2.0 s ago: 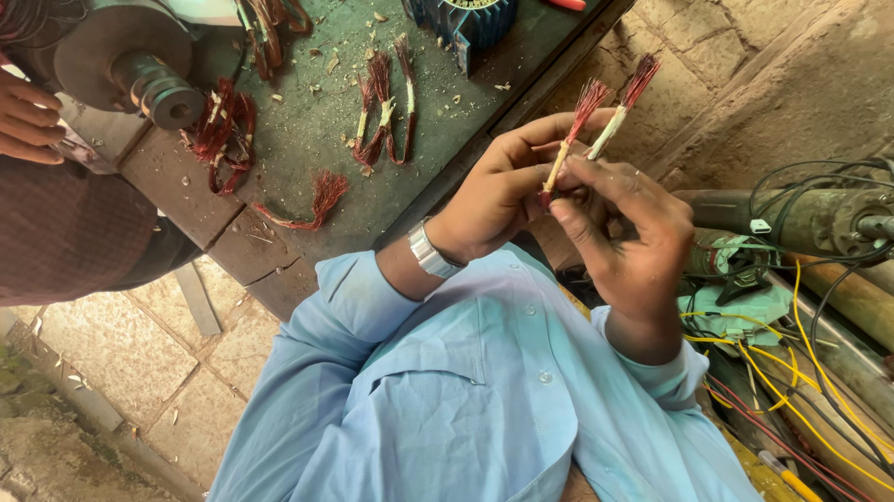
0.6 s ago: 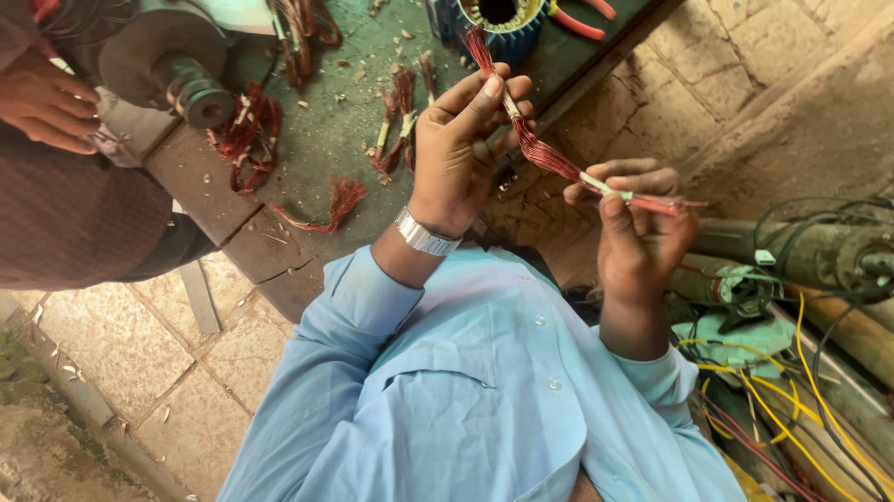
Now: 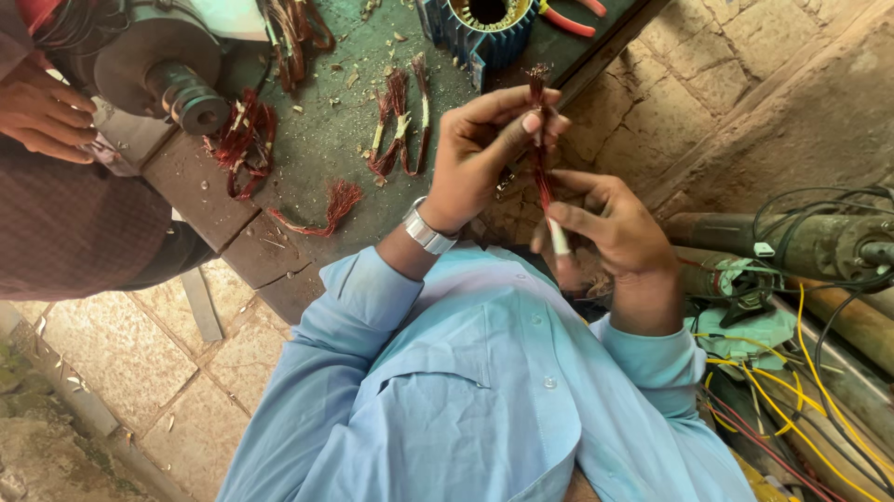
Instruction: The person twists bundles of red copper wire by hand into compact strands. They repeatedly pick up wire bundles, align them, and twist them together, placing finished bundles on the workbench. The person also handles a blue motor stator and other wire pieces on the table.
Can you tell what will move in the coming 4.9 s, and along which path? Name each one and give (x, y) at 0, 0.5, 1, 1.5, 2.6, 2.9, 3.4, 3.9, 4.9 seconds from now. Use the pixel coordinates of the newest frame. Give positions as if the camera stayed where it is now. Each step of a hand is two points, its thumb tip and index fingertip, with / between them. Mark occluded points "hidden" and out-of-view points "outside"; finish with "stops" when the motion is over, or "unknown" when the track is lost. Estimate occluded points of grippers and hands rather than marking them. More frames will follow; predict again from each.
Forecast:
red copper wire bundle with white insulation wraps: (543, 184) (606, 145) (573, 171) (596, 115) (706, 54) (599, 73) (533, 119) (567, 144) (582, 107)
left hand: (534, 119)/(551, 87) (551, 142)/(548, 97) (554, 145)/(550, 133) (481, 105)/(461, 126) (485, 179)/(485, 163) (487, 185)/(487, 168) (521, 138)/(498, 70) (523, 116)/(528, 80) (468, 135)/(443, 77)
right hand: (562, 201)/(533, 173) (585, 170)/(593, 126) (579, 187)/(561, 170) (590, 143)/(572, 141) (684, 110)/(671, 117) (572, 96)/(576, 111) (547, 144)/(551, 149) (576, 184)/(548, 175) (587, 115)/(591, 103)

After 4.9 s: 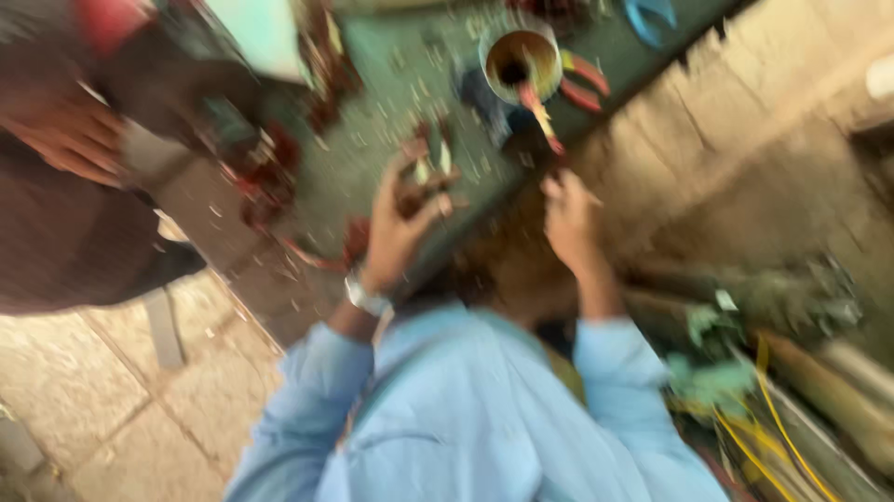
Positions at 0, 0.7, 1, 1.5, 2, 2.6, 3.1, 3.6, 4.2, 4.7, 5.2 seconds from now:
red copper wire bundle with white insulation wraps: (555, 146) (703, 192) (527, 117) (508, 183) (481, 207) (480, 231) (471, 245) (474, 246) (472, 226) (478, 225) (540, 140)
left hand: (447, 180)/(422, 124) (441, 205)/(429, 167) (452, 196)/(450, 168) (495, 149)/(503, 140) (475, 171)/(481, 157) (467, 198)/(467, 195) (458, 215)/(456, 219) (463, 207)/(465, 220) (444, 160)/(465, 173) (458, 174)/(456, 156) (432, 170)/(403, 123)
right hand: (559, 156)/(564, 143) (650, 179)/(630, 171) (541, 167)/(541, 175) (528, 210)/(531, 198) (507, 249)/(493, 252) (498, 265)/(493, 280) (507, 275)/(498, 296) (494, 279)/(493, 305) (493, 266)/(481, 277) (509, 257)/(500, 276) (553, 189)/(546, 184)

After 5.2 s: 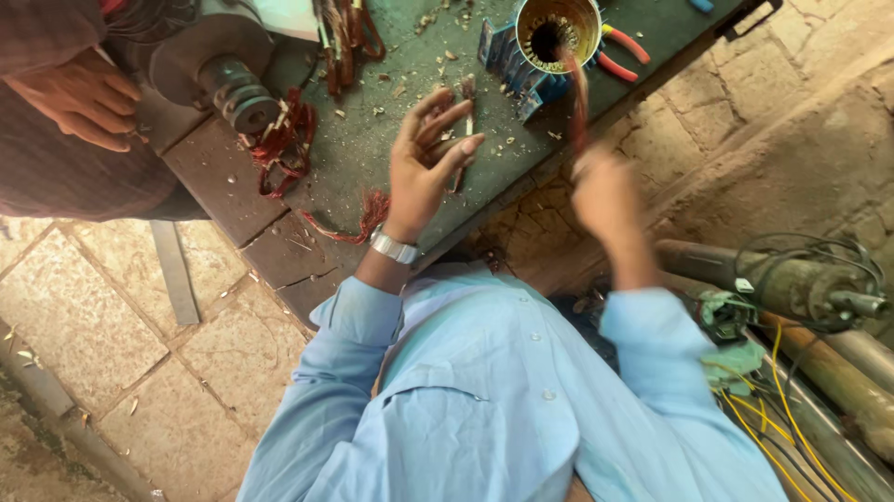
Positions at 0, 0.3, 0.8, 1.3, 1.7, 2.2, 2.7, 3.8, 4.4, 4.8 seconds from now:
red copper wire bundle with white insulation wraps: (580, 128) (685, 123) (553, 139) (526, 182) (519, 200) (726, 171) (559, 94) (542, 191) (567, 169) (648, 141)
left hand: (470, 148)/(444, 96) (455, 154)/(432, 105) (493, 157)/(495, 126) (524, 142)/(534, 127) (503, 145)/(505, 159) (460, 145)/(467, 121) (464, 158)/(471, 136) (537, 176)/(552, 167) (541, 163)/(537, 163) (510, 160)/(501, 177)
right hand: (587, 180)/(580, 175) (659, 156)/(648, 160) (556, 180)/(555, 193) (540, 221)/(540, 231) (548, 216)/(540, 211) (662, 114)/(658, 110) (560, 128)/(554, 156) (553, 216)/(537, 234) (574, 196)/(572, 179) (647, 171)/(656, 150)

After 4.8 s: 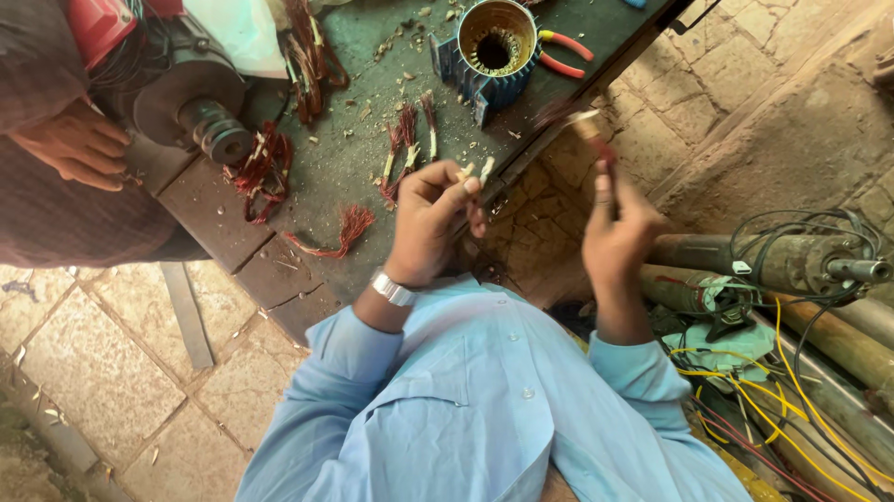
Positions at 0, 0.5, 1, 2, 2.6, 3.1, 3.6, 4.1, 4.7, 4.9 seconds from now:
red copper wire bundle with white insulation wraps: (599, 146) (545, 190) (508, 227) (509, 253) (506, 209) (499, 223) (519, 236) (514, 228) (552, 218) (548, 218)
left hand: (474, 180)/(468, 196) (518, 197)/(508, 153) (487, 217)/(489, 203) (480, 223)/(489, 249) (505, 222)/(492, 211) (500, 240)/(491, 235) (514, 236)/(499, 237) (516, 231)/(502, 238) (540, 221)/(544, 180) (542, 227)/(543, 207)
right hand: (603, 174)/(609, 154) (564, 208)/(568, 193) (525, 243)/(505, 231) (540, 249)/(523, 271) (510, 225)/(510, 209) (508, 254)/(503, 234) (511, 253)/(514, 235) (514, 247)/(514, 233) (545, 245)/(537, 259) (534, 251)/(533, 261)

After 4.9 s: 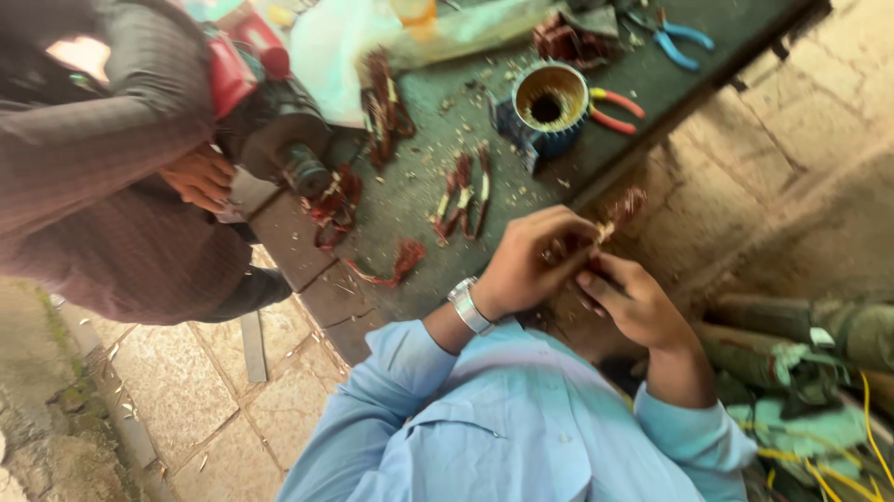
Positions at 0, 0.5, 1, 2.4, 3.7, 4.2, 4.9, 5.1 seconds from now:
red copper wire bundle with white insulation wraps: (598, 244) (591, 254) (656, 228) (629, 241) (602, 286) (606, 238) (631, 226) (634, 222)
left hand: (592, 251)/(594, 232) (586, 248)/(585, 242) (579, 253)/(566, 249) (606, 233)/(614, 233) (594, 258)/(595, 264) (599, 209)/(611, 193) (620, 222)/(626, 209) (619, 191)/(623, 186)
right hand: (582, 276)/(580, 286) (589, 278)/(582, 287) (659, 240)/(636, 264) (645, 262)/(608, 274) (626, 291)/(612, 298) (626, 251)/(599, 259) (651, 227)/(625, 253) (655, 226)/(630, 252)

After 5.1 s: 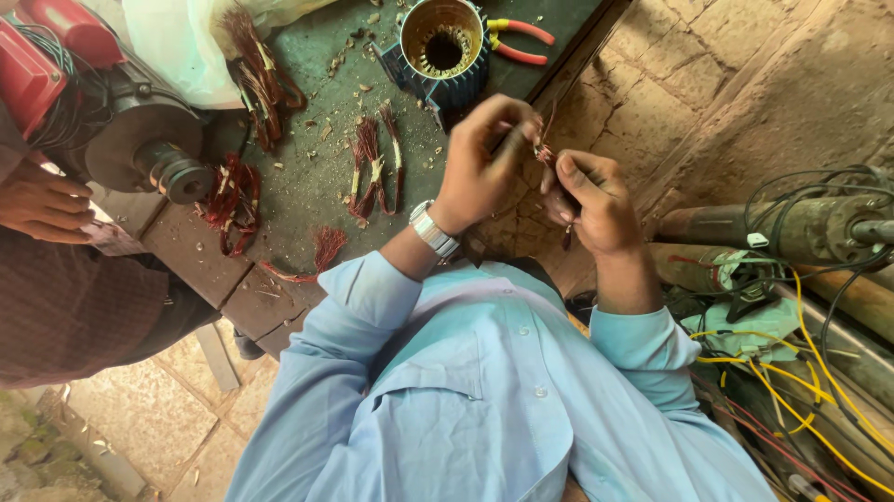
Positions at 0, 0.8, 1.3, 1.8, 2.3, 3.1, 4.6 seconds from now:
red copper wire bundle with white insulation wraps: (548, 158) (563, 166) (588, 139) (572, 159) (558, 161) (540, 157) (522, 167)
left hand: (526, 128)/(528, 121) (542, 169)/(541, 156) (541, 148)/(540, 126) (554, 153)/(562, 122) (541, 151)/(542, 136) (518, 140)/(522, 140) (501, 164)/(495, 159)
right hand: (569, 158)/(551, 190) (584, 164)/(560, 193) (588, 151)/(591, 151) (573, 167)/(573, 157) (558, 173)/(561, 162) (539, 168)/(544, 155) (511, 181)/(521, 174)

